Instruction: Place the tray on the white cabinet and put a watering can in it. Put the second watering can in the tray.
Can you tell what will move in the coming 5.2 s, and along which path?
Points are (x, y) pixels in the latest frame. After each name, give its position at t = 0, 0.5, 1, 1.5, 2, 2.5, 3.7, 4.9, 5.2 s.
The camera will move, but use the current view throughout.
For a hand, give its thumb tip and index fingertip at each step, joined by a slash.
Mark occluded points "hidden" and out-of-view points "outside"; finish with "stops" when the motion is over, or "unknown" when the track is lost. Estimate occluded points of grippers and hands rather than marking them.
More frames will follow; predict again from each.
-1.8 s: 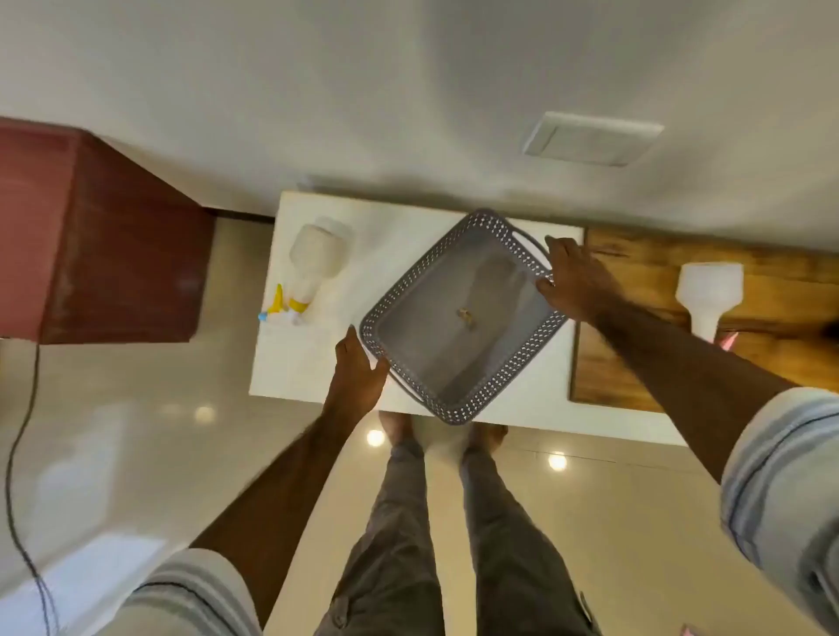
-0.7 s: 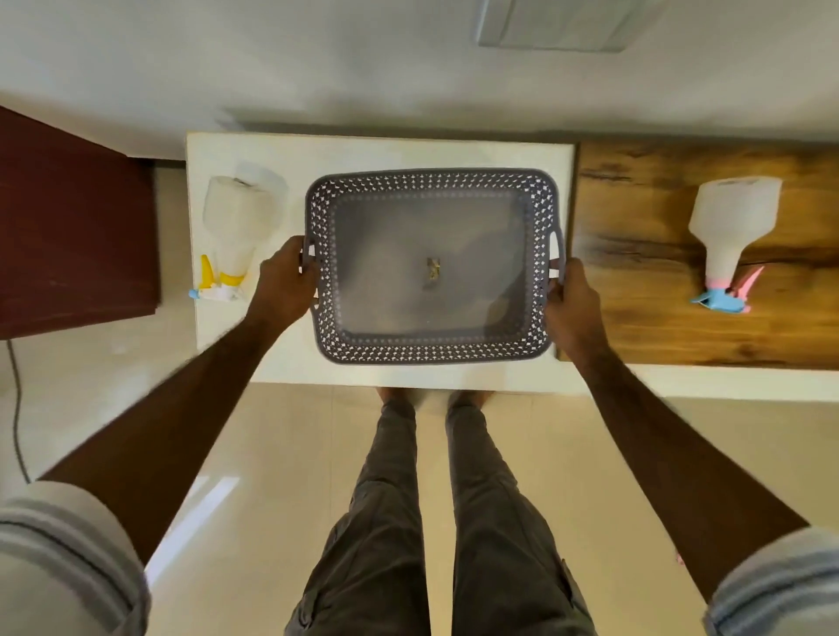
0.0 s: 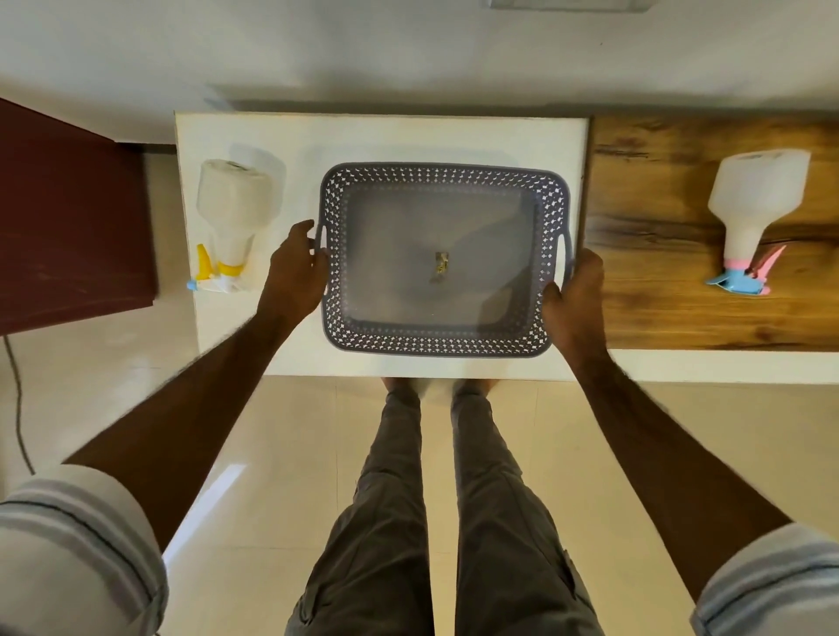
spray bottle with yellow trigger and blue tip: (232, 219) (232, 219) (220, 225) (286, 189) (371, 224) stops
spray bottle with blue head and pink trigger: (754, 212) (754, 212) (754, 212) (754, 212) (754, 212) (754, 212) (692, 243) (467, 243) (442, 225)
left hand: (318, 251)/(315, 227) (229, 298)/(181, 272) (216, 299)/(174, 283) (260, 262)/(251, 233) (325, 244)/(330, 239) (336, 287)/(336, 285) (644, 274)/(621, 241) (333, 295)/(300, 257) (336, 282)/(319, 250)
right hand: (548, 286)/(576, 257) (297, 242)/(254, 197) (251, 224)/(208, 213) (288, 218)/(277, 161) (373, 248)/(370, 208) (424, 260)/(428, 212) (716, 292)/(730, 263) (447, 254)/(462, 223) (425, 242)/(438, 210)

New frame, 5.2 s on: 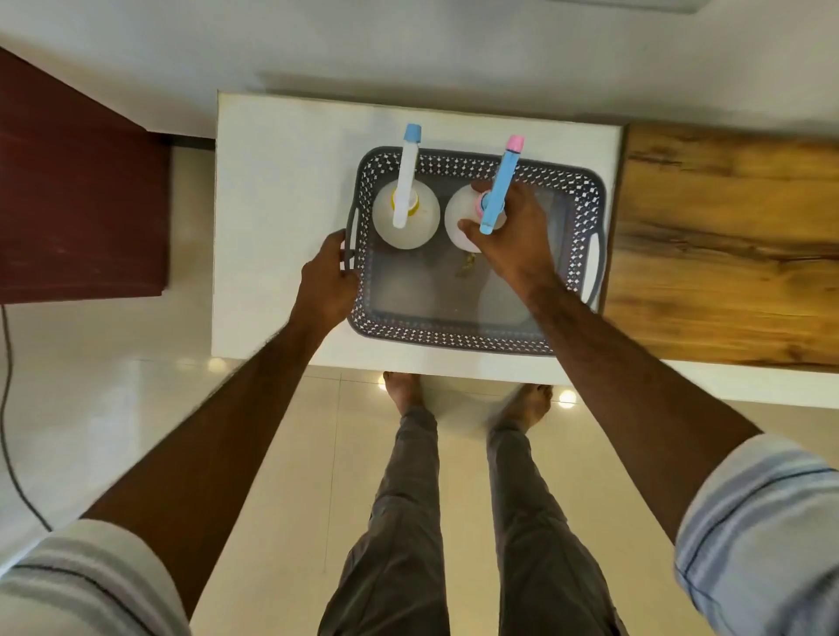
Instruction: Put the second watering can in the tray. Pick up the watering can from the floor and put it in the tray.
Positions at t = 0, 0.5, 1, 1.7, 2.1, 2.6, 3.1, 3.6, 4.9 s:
spray bottle with pink head and blue trigger: hidden hidden (737, 606) (737, 606) (737, 606) (737, 606) (750, 632) outside (657, 551)
left hand: (366, 263)/(352, 231) (363, 299)/(355, 248) (604, 540)/(636, 477) outside outside (757, 622)/(778, 612) (746, 606)/(767, 593) outside (528, 635)/(512, 553)
right hand: (462, 227)/(477, 197) (486, 280)/(534, 225) (636, 572)/(708, 535) outside outside outside/(761, 622) outside/(756, 629) outside (661, 592)/(713, 521)

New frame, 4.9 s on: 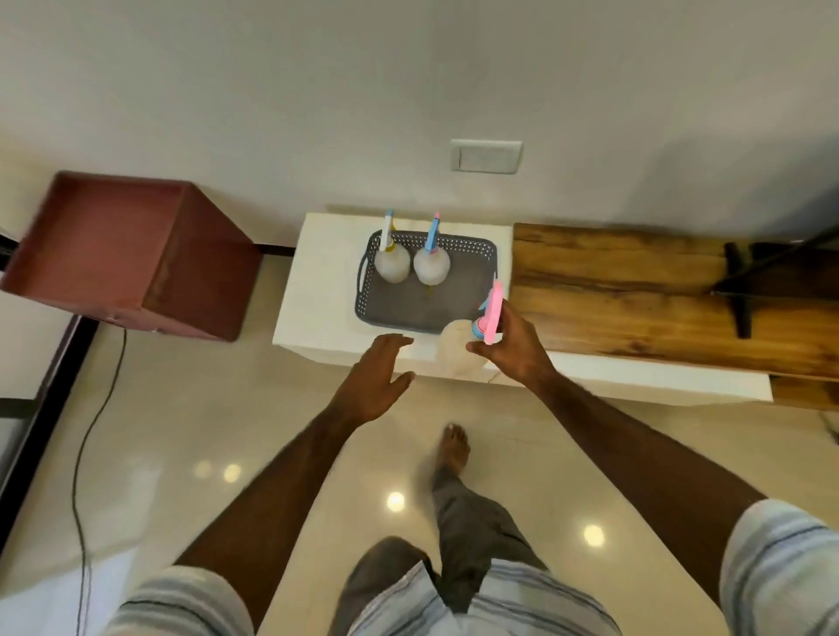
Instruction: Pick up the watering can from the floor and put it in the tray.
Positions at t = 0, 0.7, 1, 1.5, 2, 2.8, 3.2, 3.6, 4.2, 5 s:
spray bottle with pink head and blue trigger: (468, 340) (468, 266) stops
left hand: (411, 374)/(407, 342) (369, 289)/(362, 260) (368, 293)/(363, 258) (379, 329)/(399, 305) (469, 483)/(503, 459) outside outside outside outside outside
right hand: (467, 352)/(481, 315) (463, 271)/(481, 246) (459, 264)/(477, 239) (466, 309)/(492, 289) (482, 540)/(527, 551) outside outside outside outside outside

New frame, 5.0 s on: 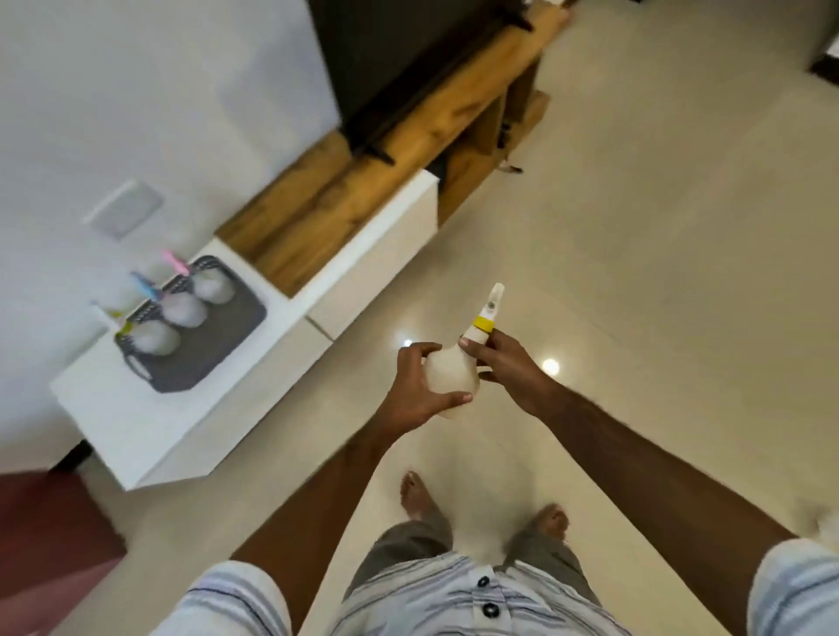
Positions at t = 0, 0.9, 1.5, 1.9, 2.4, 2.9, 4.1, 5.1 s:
white spray bottle with yellow collar: (459, 359) (138, 336) (160, 363) stops
left hand: (470, 398)/(438, 350) (109, 388)/(112, 385) (133, 378)/(119, 365) (139, 380)/(122, 365) (98, 351)/(90, 327) (305, 336)/(317, 298) outside (832, 507)/outside
right hand: (460, 340)/(462, 343) (133, 340)/(124, 330) (155, 368)/(152, 354) (167, 372)/(155, 354) (159, 337)/(170, 300) (336, 343)/(370, 300) outside (828, 535)/(812, 540)

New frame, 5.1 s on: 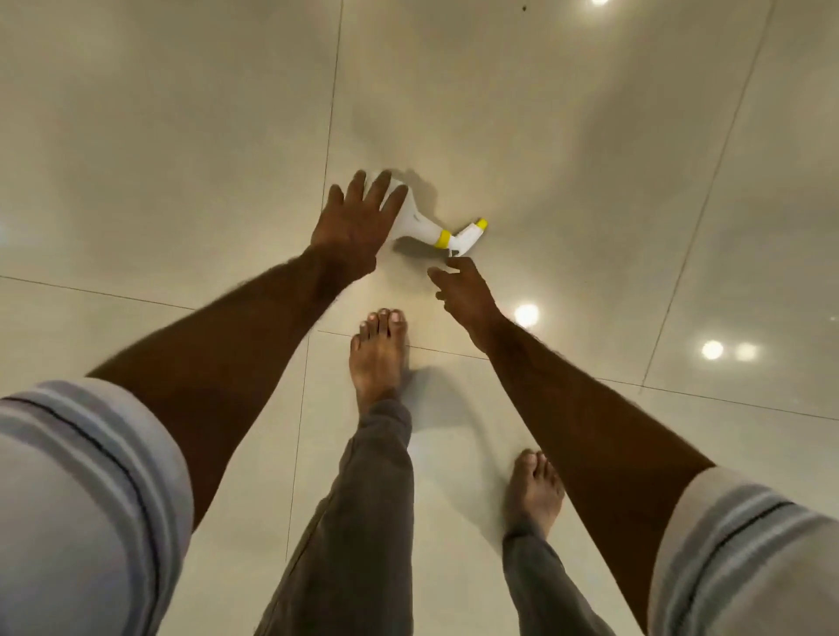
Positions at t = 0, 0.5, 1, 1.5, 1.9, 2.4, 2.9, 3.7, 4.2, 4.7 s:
white spray bottle with yellow collar and tip: (412, 220) (418, 226) hidden hidden hidden hidden outside outside outside outside
left hand: (364, 255)/(393, 181) (407, 285)/(374, 208) unknown
right hand: (430, 270)/(444, 262) (430, 239)/(438, 242) unknown

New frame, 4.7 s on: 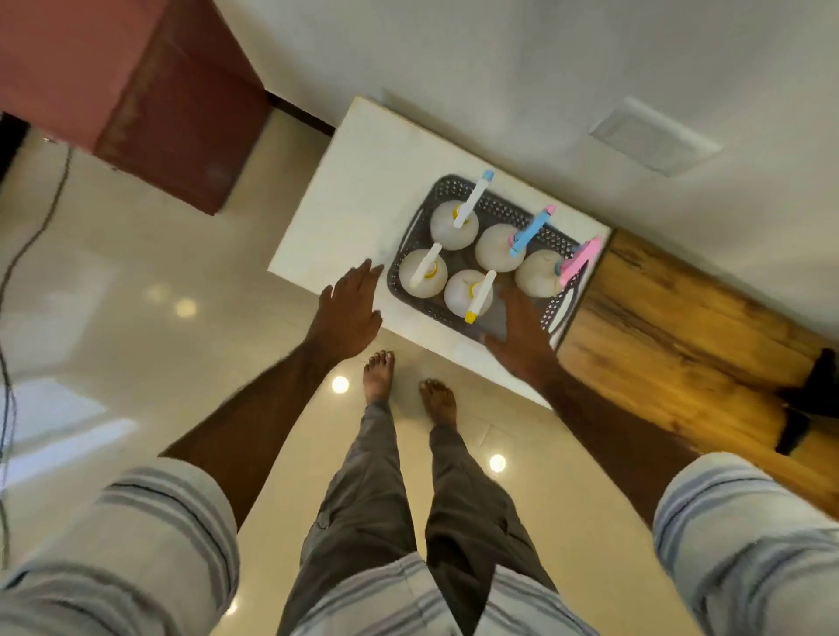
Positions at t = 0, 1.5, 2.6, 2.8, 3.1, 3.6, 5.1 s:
white spray bottle with green trigger: hidden outside outside outside outside outside (357, 579)
left hand: (379, 313)/(377, 266) outside outside outside outside outside (353, 575)/(370, 479)
right hand: (486, 343)/(500, 297) outside outside outside outside outside (371, 540)/(412, 506)

